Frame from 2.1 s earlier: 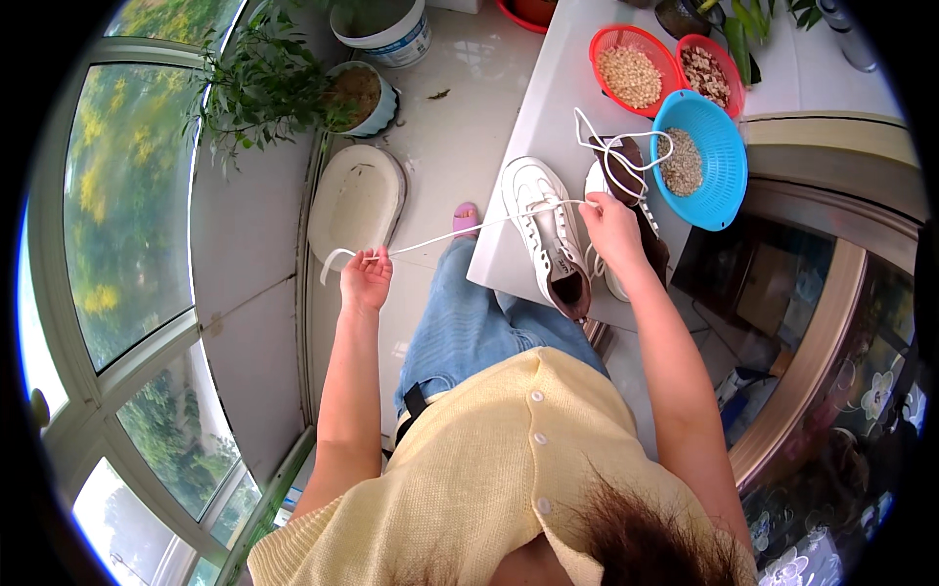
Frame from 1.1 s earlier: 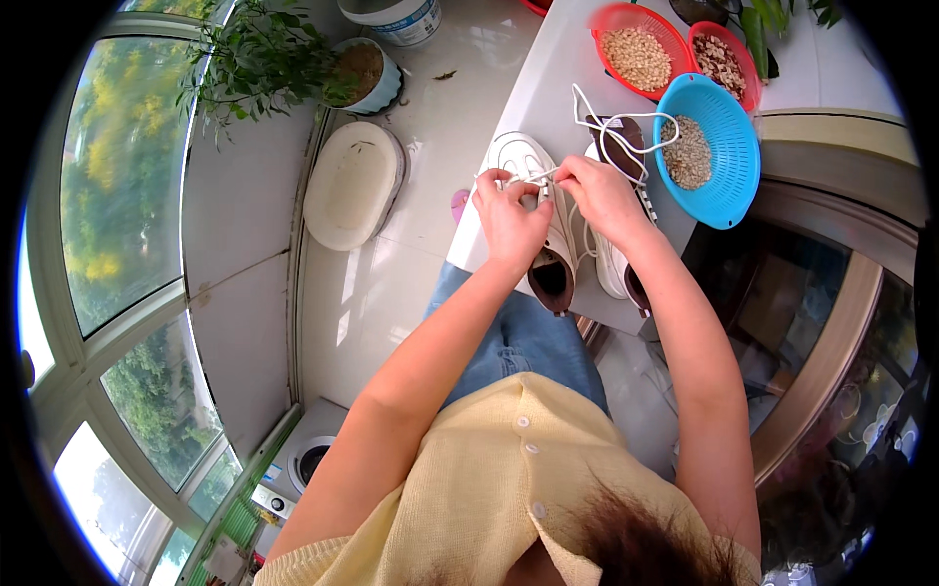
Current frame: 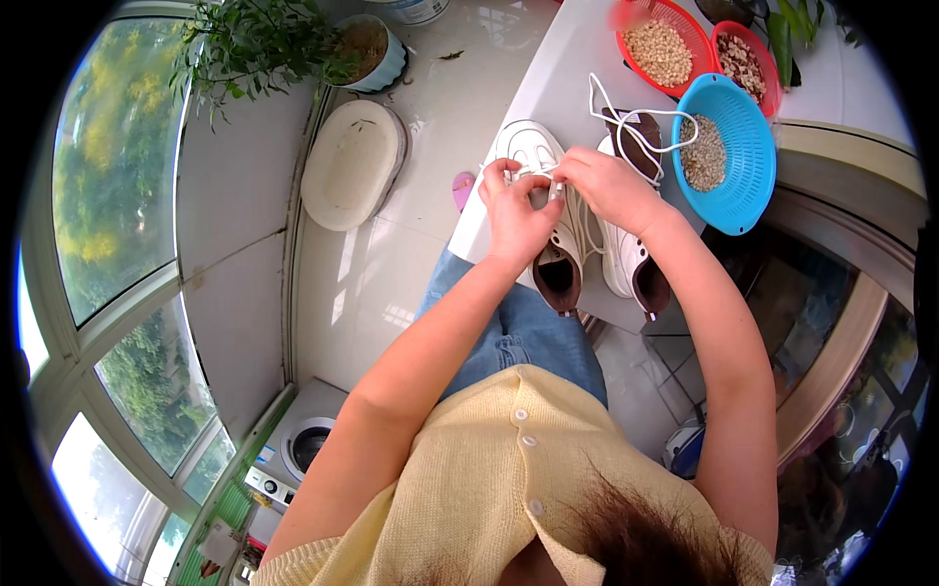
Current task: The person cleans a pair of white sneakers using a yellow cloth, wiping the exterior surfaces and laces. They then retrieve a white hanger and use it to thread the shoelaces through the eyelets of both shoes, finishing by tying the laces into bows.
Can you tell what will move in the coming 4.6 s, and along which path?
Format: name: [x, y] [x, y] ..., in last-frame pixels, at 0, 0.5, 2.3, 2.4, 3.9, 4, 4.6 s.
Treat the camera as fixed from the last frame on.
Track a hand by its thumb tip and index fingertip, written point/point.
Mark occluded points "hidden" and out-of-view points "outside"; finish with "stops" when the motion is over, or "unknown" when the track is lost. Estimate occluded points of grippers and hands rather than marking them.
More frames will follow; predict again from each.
white shoelace: [540, 174] [537, 174] [545, 180] [544, 180] [534, 181] [538, 184] [547, 192]
left hand: [556, 205]/[547, 188] [545, 213]/[547, 183] [525, 183]/[519, 178] [518, 185]/[509, 184] [506, 194]/[510, 193] [510, 192]/[515, 191] [526, 189]/[528, 185]
right hand: [575, 185]/[561, 178] [566, 198]/[557, 190] [545, 247]/[557, 233] [545, 240]/[556, 224] [542, 229]/[559, 211] [542, 229]/[559, 211] [543, 212]/[548, 209]

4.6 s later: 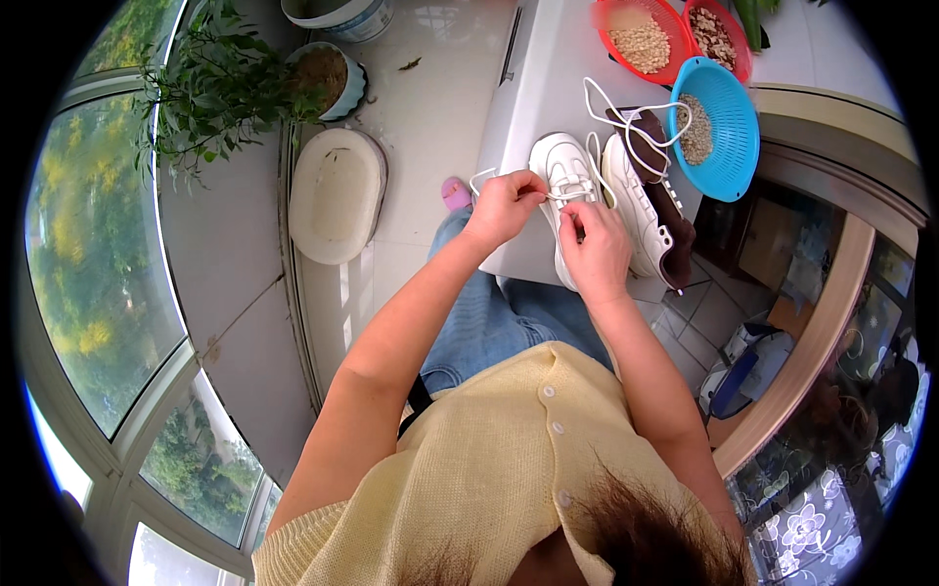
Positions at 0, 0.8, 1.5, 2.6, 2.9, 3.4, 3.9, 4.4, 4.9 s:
white sneaker with brown lining: [575, 212] [572, 212] [572, 211] [576, 218] [574, 218] [580, 218] [574, 211] [578, 231] [578, 228]
white shoelace: [560, 196] [561, 197] [562, 198] [549, 200] [543, 194] [687, 355] [735, 385] [654, 332] [514, 223]
left hand: [541, 197]/[541, 192] [544, 197]/[547, 192] [548, 200]/[553, 197] [564, 255]/[542, 205] [592, 274]/[546, 209] [580, 261]/[542, 202] [572, 245]/[537, 194] [592, 250]/[591, 231] [412, 228]/[424, 214]
right hand: [566, 220]/[571, 216] [564, 224]/[568, 215] [567, 223]/[573, 211] [574, 220]/[586, 219] [567, 213]/[581, 211] [765, 500]/[769, 486] [816, 569]/[812, 568] [727, 447]/[722, 442] [627, 212]/[627, 201]

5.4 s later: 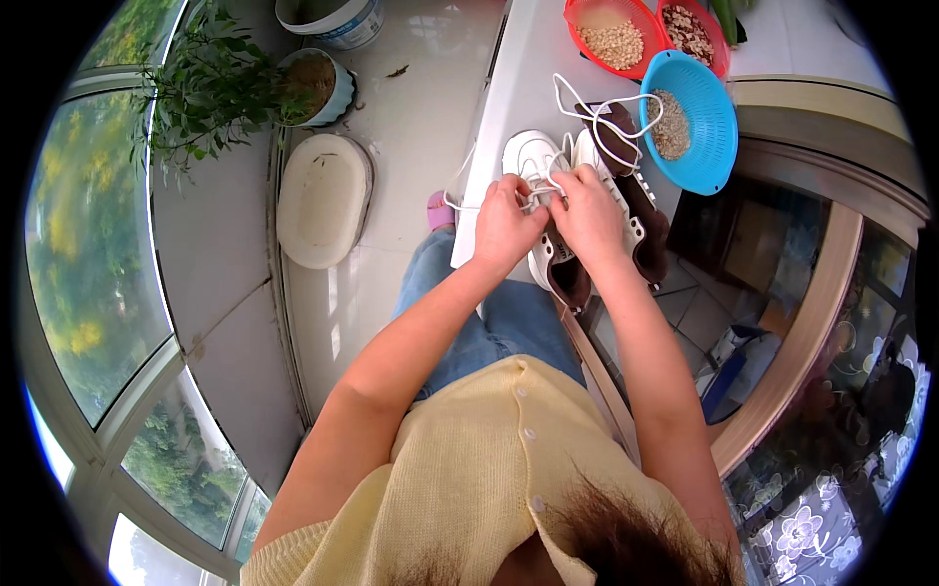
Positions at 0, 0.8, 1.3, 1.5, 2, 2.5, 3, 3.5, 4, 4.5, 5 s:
white shoelace: [537, 192] [544, 188] [546, 192] [545, 189] [629, 196] [702, 238] [540, 192] [486, 152] [529, 189] [531, 192] [540, 194]
left hand: [539, 210]/[521, 198] [523, 199]/[526, 219] [521, 207]/[520, 209] [518, 207]/[515, 209] [543, 217]/[517, 207] [543, 217]/[518, 205] [504, 186]/[513, 178] [324, 117]/[329, 106] [520, 207]/[519, 202] [517, 204]/[521, 201] [527, 210]/[535, 209]
right hand: [555, 196]/[558, 183] [567, 202]/[575, 206] [576, 208]/[579, 207] [572, 204]/[576, 205] [764, 189]/[731, 189] [905, 384]/[909, 370] [539, 202]/[537, 199] [557, 231]/[568, 212] [537, 229]/[543, 215] stops

